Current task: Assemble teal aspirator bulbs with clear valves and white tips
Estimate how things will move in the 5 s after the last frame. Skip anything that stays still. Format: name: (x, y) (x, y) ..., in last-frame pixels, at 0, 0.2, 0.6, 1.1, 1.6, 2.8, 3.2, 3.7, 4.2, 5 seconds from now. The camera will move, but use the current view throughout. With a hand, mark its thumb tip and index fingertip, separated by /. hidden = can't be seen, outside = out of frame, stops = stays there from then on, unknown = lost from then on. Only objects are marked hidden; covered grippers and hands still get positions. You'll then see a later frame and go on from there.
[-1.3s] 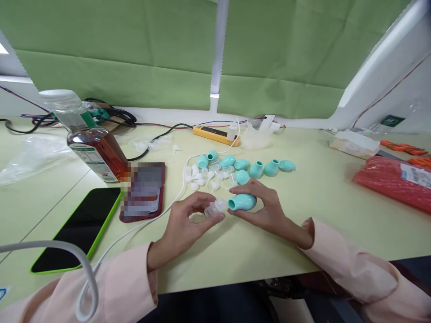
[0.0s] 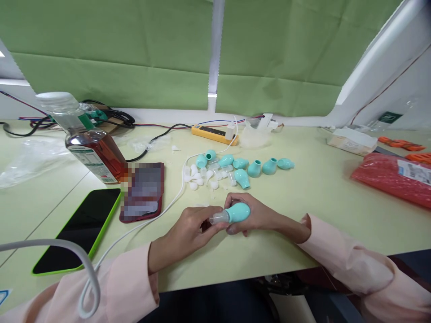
teal aspirator bulb: (238, 213) (239, 216) (240, 213) (231, 224) (230, 221) (253, 198) (230, 210) (220, 210) (209, 224) (240, 228)
clear valve tube: (220, 217) (220, 219) (221, 217) (216, 219) (214, 221) (253, 181) (231, 199) (223, 200) (214, 224) (248, 229)
left hand: (224, 225)/(226, 216) (225, 228)/(227, 215) (224, 227)/(219, 219) (214, 206)/(201, 225) (215, 209)/(200, 228) unknown
right hand: (228, 235)/(231, 215) (228, 238)/(227, 217) (230, 226)/(227, 212) (221, 229)/(222, 214) (220, 239)/(219, 217) (249, 193)/(248, 191) (228, 214)/(231, 209) (219, 218)/(221, 203) (229, 203)/(224, 199) (196, 150)/(197, 156)

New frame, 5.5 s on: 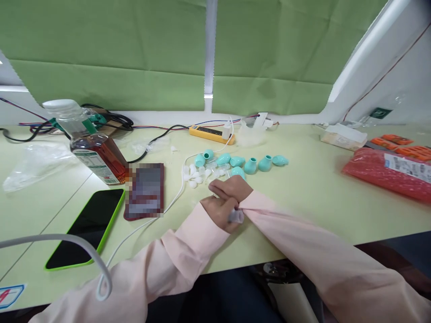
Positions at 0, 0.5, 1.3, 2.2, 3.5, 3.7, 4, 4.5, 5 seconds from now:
teal aspirator bulb: hidden hidden (207, 204) (205, 217) (205, 210) (203, 207) (200, 205) (201, 212) (201, 215)
clear valve tube: (237, 216) (232, 198) (215, 198) (217, 206) (215, 200) (214, 197) (212, 196) (215, 201) (215, 204)
clear valve tube: hidden hidden (231, 189) (233, 202) (225, 189) stops
white aspirator tip: hidden hidden hidden hidden hidden hidden (214, 165) (227, 193) (225, 198)
left hand: (237, 209)/(235, 210) (233, 195)/(231, 193) (215, 207)/(218, 194) (222, 216)/(219, 206) (214, 209)/(215, 196) (213, 207)/(211, 196) (213, 204)/(210, 193) (218, 211)/(215, 201) (217, 213)/(217, 202)

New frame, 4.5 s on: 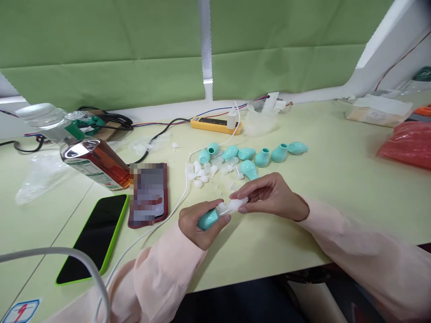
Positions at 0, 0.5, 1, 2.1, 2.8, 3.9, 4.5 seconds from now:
teal aspirator bulb: (208, 219) (208, 223) (210, 228) (299, 166) stops
clear valve tube: (224, 209) (223, 213) (225, 218) (307, 156) hidden (307, 156) (307, 156)
clear valve tube: (235, 188) (235, 188) (235, 188) (235, 188) (235, 188) (232, 199) (234, 206)
white aspirator tip: (237, 205) (235, 209) (238, 216) (313, 146) hidden (315, 148) (315, 148)
left hand: (228, 216)/(224, 204) (227, 219)/(226, 206) (229, 223)/(228, 211) (219, 211)/(226, 205) (216, 208)/(222, 203) (226, 208)/(226, 206) (228, 213)/(235, 211)
right hand: (243, 214)/(237, 198) (240, 219)/(241, 212) (242, 225)/(240, 215) (305, 148)/(308, 146) unknown

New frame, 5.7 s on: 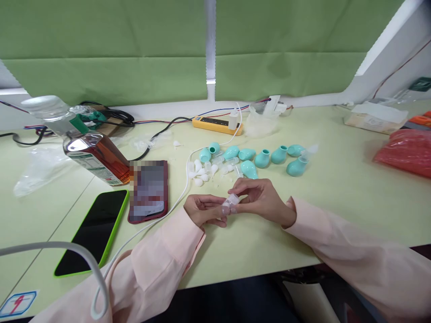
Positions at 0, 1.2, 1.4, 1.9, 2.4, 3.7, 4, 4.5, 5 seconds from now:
clear valve tube: (230, 204) (224, 202) (222, 200) (225, 203) (225, 206) (208, 190) (207, 189) (210, 192) (219, 198)
teal aspirator bulb: (249, 170) (250, 182) (248, 196) (251, 196) (248, 203) (213, 211) (201, 217) stops
white aspirator tip: hidden hidden hidden hidden hidden hidden hidden (234, 169) (233, 195)
left hand: (232, 211)/(228, 204) (226, 209)/(226, 199) (224, 204)/(229, 194) (232, 216)/(226, 198) (228, 212)/(227, 200) (217, 191)/(217, 188) (206, 184)/(210, 187) (217, 193)/(211, 192) (223, 201)/(221, 206)
right hand: (233, 215)/(231, 197) (246, 188)/(246, 172) (245, 198)/(246, 185) (243, 198)/(245, 192) (236, 215)/(234, 197) (240, 189)/(233, 163) (232, 181)/(222, 169) (235, 173)/(230, 167) (239, 197)/(227, 193)

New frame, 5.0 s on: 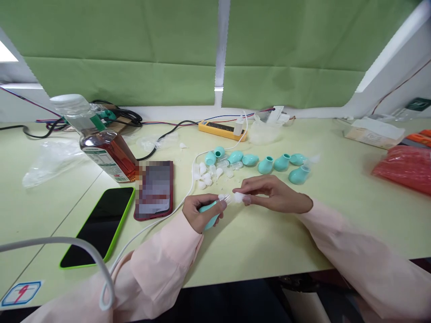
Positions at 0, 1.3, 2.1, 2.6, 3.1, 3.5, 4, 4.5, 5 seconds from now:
clear valve tube: (224, 200) (229, 210) (290, 160) stops
teal aspirator bulb: (209, 214) (213, 218) (287, 170) stops
white aspirator tip: (238, 197) (240, 207) (293, 153) (295, 157) stops
clear valve tube: hidden (254, 180) (254, 180) (254, 180) (254, 180) (252, 180) (222, 199) (221, 200) (222, 203)
small white valve insert: hidden hidden (240, 181) (240, 181) (240, 181) (240, 181) (239, 181) (238, 181) (233, 201)
left hand: (229, 202)/(226, 207) (232, 215)/(237, 212) (215, 203)/(217, 194) (216, 205)/(220, 199) (216, 206)/(221, 201) (218, 206)/(221, 201) (228, 201)/(224, 189) (222, 192)/(220, 194) (228, 205)/(225, 197)
right hand: (245, 200)/(233, 195) (245, 213)/(233, 207) (293, 146)/(296, 156) (291, 148)/(296, 153) (335, 124)/(330, 119) (251, 180)/(247, 177) (226, 210)/(223, 197) (240, 184)/(237, 182) (238, 202)/(234, 198)

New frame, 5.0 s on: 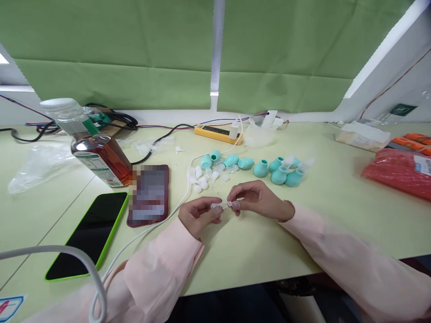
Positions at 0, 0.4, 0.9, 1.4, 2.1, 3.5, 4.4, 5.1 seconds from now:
clear valve tube: (218, 207) (219, 210) (219, 208) (219, 207) (218, 208) (214, 198) (219, 208) (219, 210)
teal aspirator bulb: (261, 169) (261, 169) (261, 169) (261, 169) (261, 169) (236, 185) (242, 202) (240, 206)
left hand: (224, 209)/(221, 201) (223, 216)/(222, 208) (225, 215)/(225, 202) (225, 215)/(223, 201) (223, 212)/(215, 199) (218, 205)/(215, 194) (222, 211)/(221, 205) (224, 216)/(223, 205)
right hand: (234, 206)/(230, 202) (233, 208)/(229, 204) (233, 209)/(223, 205) (228, 215)/(220, 201) (226, 215)/(219, 201) (248, 177)/(244, 172) (234, 207)/(232, 205) (231, 227)/(230, 209)

